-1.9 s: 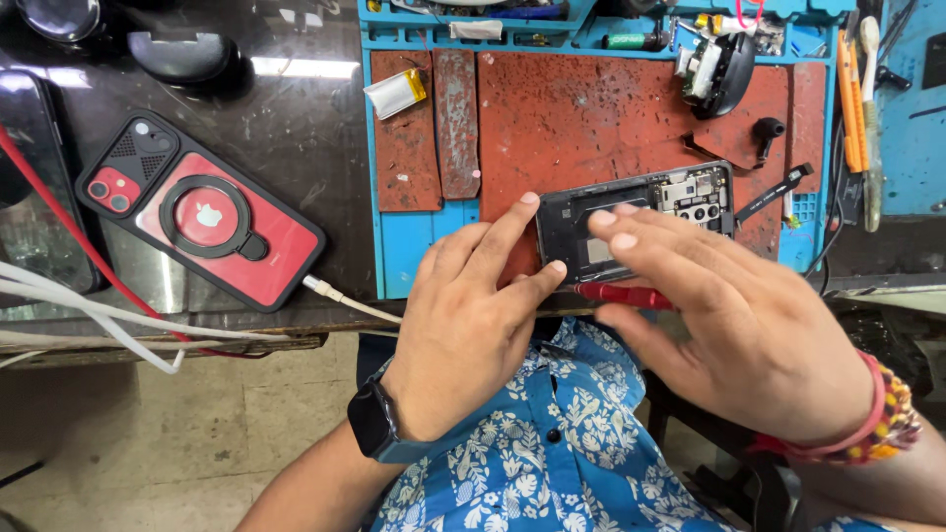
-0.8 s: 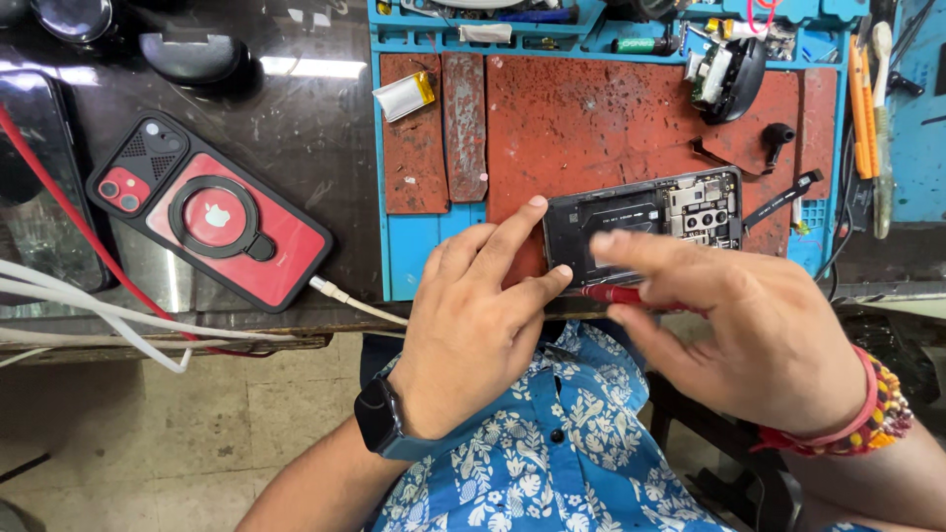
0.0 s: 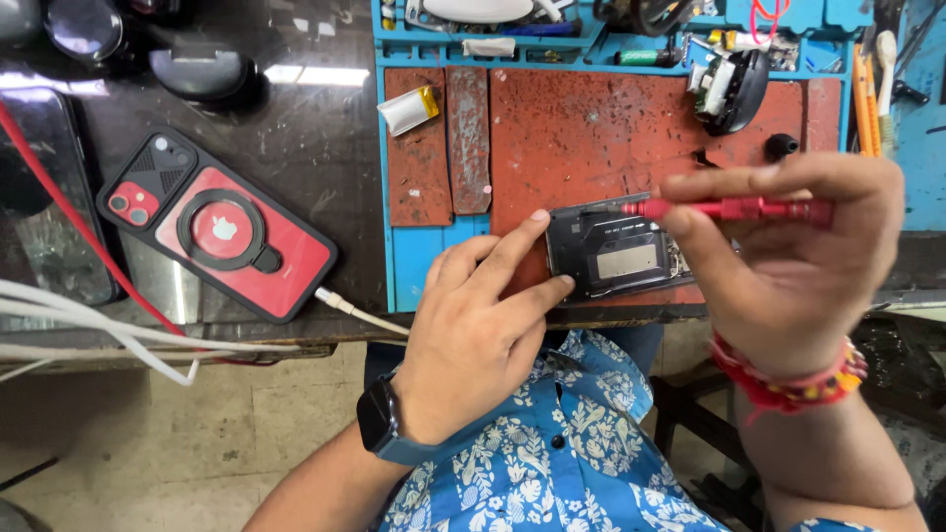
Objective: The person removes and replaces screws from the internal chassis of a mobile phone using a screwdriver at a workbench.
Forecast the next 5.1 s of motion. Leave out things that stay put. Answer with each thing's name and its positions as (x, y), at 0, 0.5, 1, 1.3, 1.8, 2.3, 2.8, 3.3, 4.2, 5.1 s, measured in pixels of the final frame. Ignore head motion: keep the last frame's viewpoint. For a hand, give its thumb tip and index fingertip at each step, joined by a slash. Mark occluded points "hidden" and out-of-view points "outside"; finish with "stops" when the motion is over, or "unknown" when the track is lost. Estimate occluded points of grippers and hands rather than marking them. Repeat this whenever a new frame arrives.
red precision screwdriver: (724, 210) (683, 173) (684, 247) (679, 259) (656, 284) (659, 264) (631, 257) (632, 233) (625, 246) (630, 254)
left hand: (536, 316)/(563, 283) (536, 312)/(558, 278) (541, 281)/(544, 247) (539, 286)/(545, 260) (540, 285)/(536, 257) (567, 298)/(523, 202) (569, 302)/(547, 229) (567, 303)/(559, 277) stops
right hand: (684, 208)/(764, 174) (651, 178)/(721, 143) (657, 252)/(725, 205) (650, 263)/(725, 225) (633, 292)/(701, 255) (636, 268)/(691, 237) (618, 273)/(633, 229) (602, 272)/(618, 213) (595, 272)/(612, 220) (598, 280)/(606, 219)

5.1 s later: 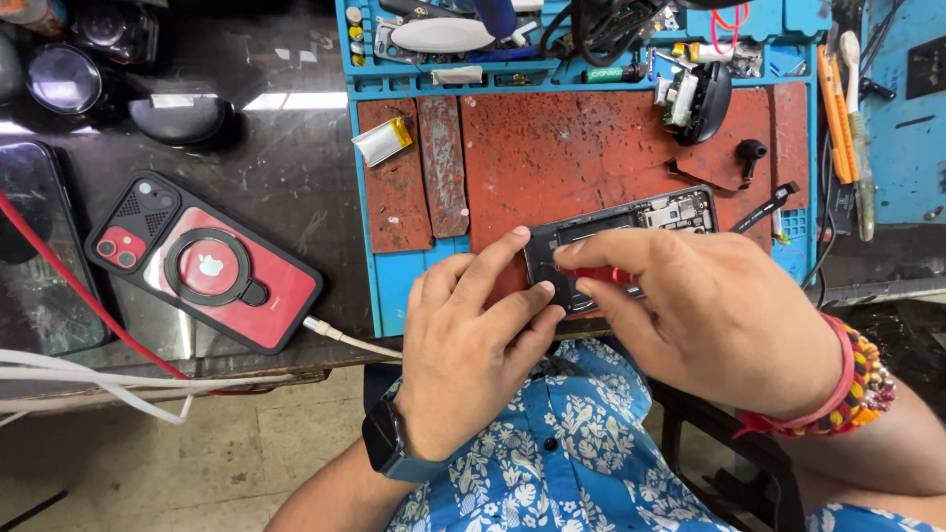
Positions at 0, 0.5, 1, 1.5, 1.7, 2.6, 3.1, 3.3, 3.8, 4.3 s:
red precision screwdriver: (606, 275) (867, 255) (752, 301) (728, 307) (728, 311) (734, 309) (824, 240) (781, 240) (780, 277) (743, 289)
left hand: (554, 321)/(544, 291) (559, 332)/(538, 279) (551, 338)/(555, 273) (599, 353)/(628, 278) (609, 343)/(636, 266) (609, 301)/(632, 261) (621, 308)/(638, 264) (622, 304)/(636, 265) stops
right hand: (581, 298)/(582, 240) (876, 247)/(843, 267) (705, 296)/(717, 265) (688, 296)/(704, 261) (689, 295)/(704, 264) (697, 303)/(703, 272) (888, 236)/(816, 237) (814, 234)/(782, 225) (739, 252)/(773, 257) (712, 272)/(737, 278)

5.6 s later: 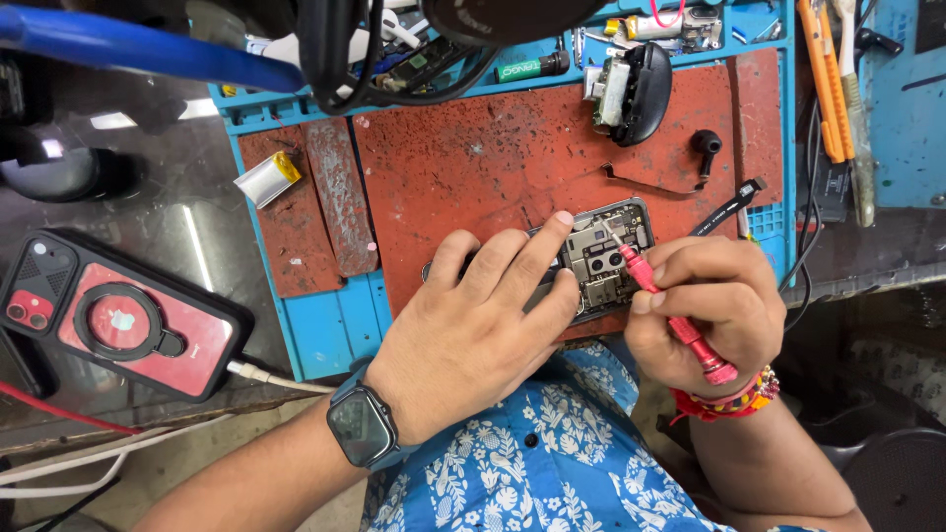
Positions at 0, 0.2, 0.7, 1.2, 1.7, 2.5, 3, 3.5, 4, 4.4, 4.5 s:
red precision screwdriver: (670, 310) (677, 308) (637, 277) (650, 277) (664, 317) (653, 313) (661, 272) (642, 244) (638, 246) (665, 276) (662, 275)
flex ribbon cable with gold patches: (649, 183) (649, 183) (649, 183) (649, 183) (649, 183) (649, 183) (649, 183) (602, 164) (598, 170) (631, 180) (636, 181)
left hand: (551, 329)/(562, 277) (551, 344)/(563, 277) (543, 355)/(552, 283) (549, 340)/(551, 284) (547, 342)/(553, 283) (545, 357)/(555, 292) stops
right hand: (633, 285)/(666, 294) (640, 283)/(668, 283) (599, 264)/(585, 225) (620, 251)/(617, 230) (614, 265)/(649, 279) (612, 264)/(639, 279) (622, 246)/(611, 212) (618, 249)/(594, 216) (611, 248)/(608, 217) (634, 251)/(614, 219) (633, 249)/(610, 221)

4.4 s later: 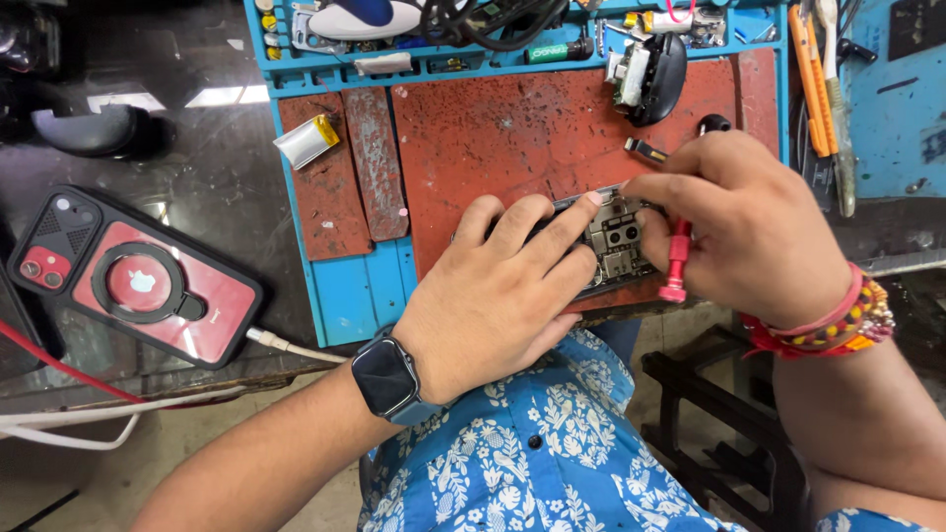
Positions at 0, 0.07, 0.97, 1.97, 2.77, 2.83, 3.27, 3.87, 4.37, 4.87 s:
red precision screwdriver: (680, 248) (677, 248) (793, 244) (686, 272) (656, 289) (653, 289) (648, 288) (641, 287) (609, 303) (690, 268)
left hand: (570, 325)/(576, 264) (569, 325)/(575, 264) (571, 325)/(580, 263) (571, 305)/(577, 256) (569, 289)/(570, 255) stops
right hand: (649, 228)/(634, 194) (648, 226)/(630, 196) (722, 206)/(725, 213) (625, 244)/(642, 241) (638, 241)/(610, 205) (639, 240)/(612, 205) (634, 240)/(610, 200) (633, 231)/(610, 201) (609, 248)/(598, 204) (664, 210)/(651, 192)

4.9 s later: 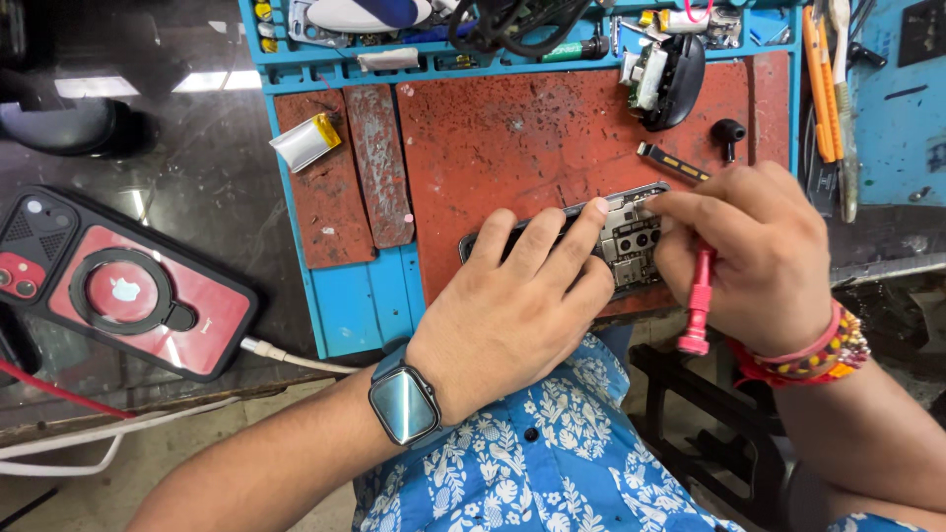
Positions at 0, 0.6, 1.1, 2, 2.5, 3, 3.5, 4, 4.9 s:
red precision screwdriver: (702, 281) (676, 280) (740, 269) (669, 274) (679, 268) (662, 279) (650, 286) (771, 274) (716, 257)
right hand: (676, 219)/(664, 202) (658, 227)/(628, 201) (691, 201)/(676, 192) (646, 228)/(628, 206) (651, 216)/(633, 204) (645, 234)/(628, 207) (632, 228)/(621, 209) (678, 220)/(669, 214) (629, 237)/(661, 232)

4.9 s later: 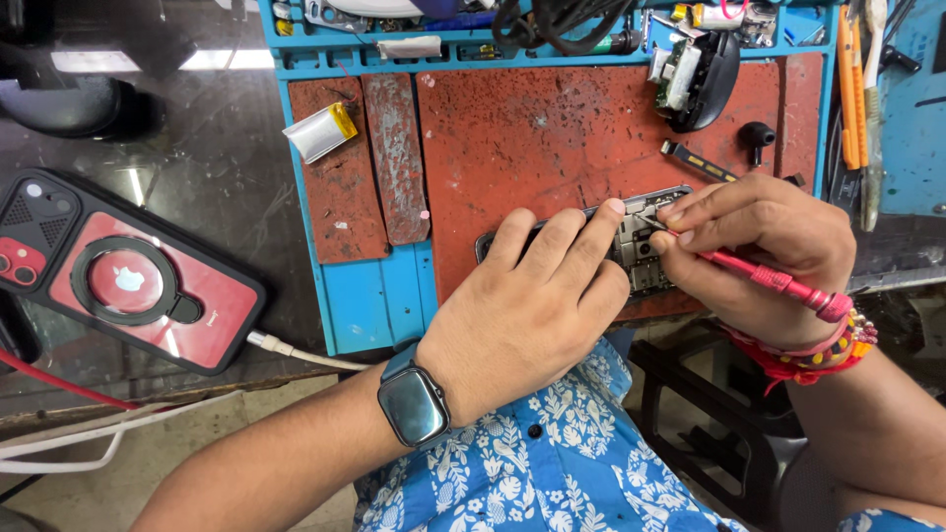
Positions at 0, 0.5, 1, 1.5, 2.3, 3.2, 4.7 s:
red precision screwdriver: (746, 267) (754, 258) (757, 273) (699, 290) (684, 285) (809, 329) (942, 270)
opened black smartphone with exposed internals: (590, 254) (590, 253) (595, 255) (597, 255) (594, 255) (606, 258) (609, 267)
left hand: (595, 300)/(595, 268) (595, 302)/(597, 268) (596, 308)/(598, 272) (597, 313)/(597, 279) (594, 309)/(594, 281) (617, 344)/(633, 231) (620, 349)/(627, 249)
right hand: (655, 241)/(690, 239) (669, 238)/(688, 233) (665, 240)/(699, 238) (673, 243)/(644, 214) (655, 247)/(629, 212) (805, 249)/(797, 232) (902, 263)/(852, 273)

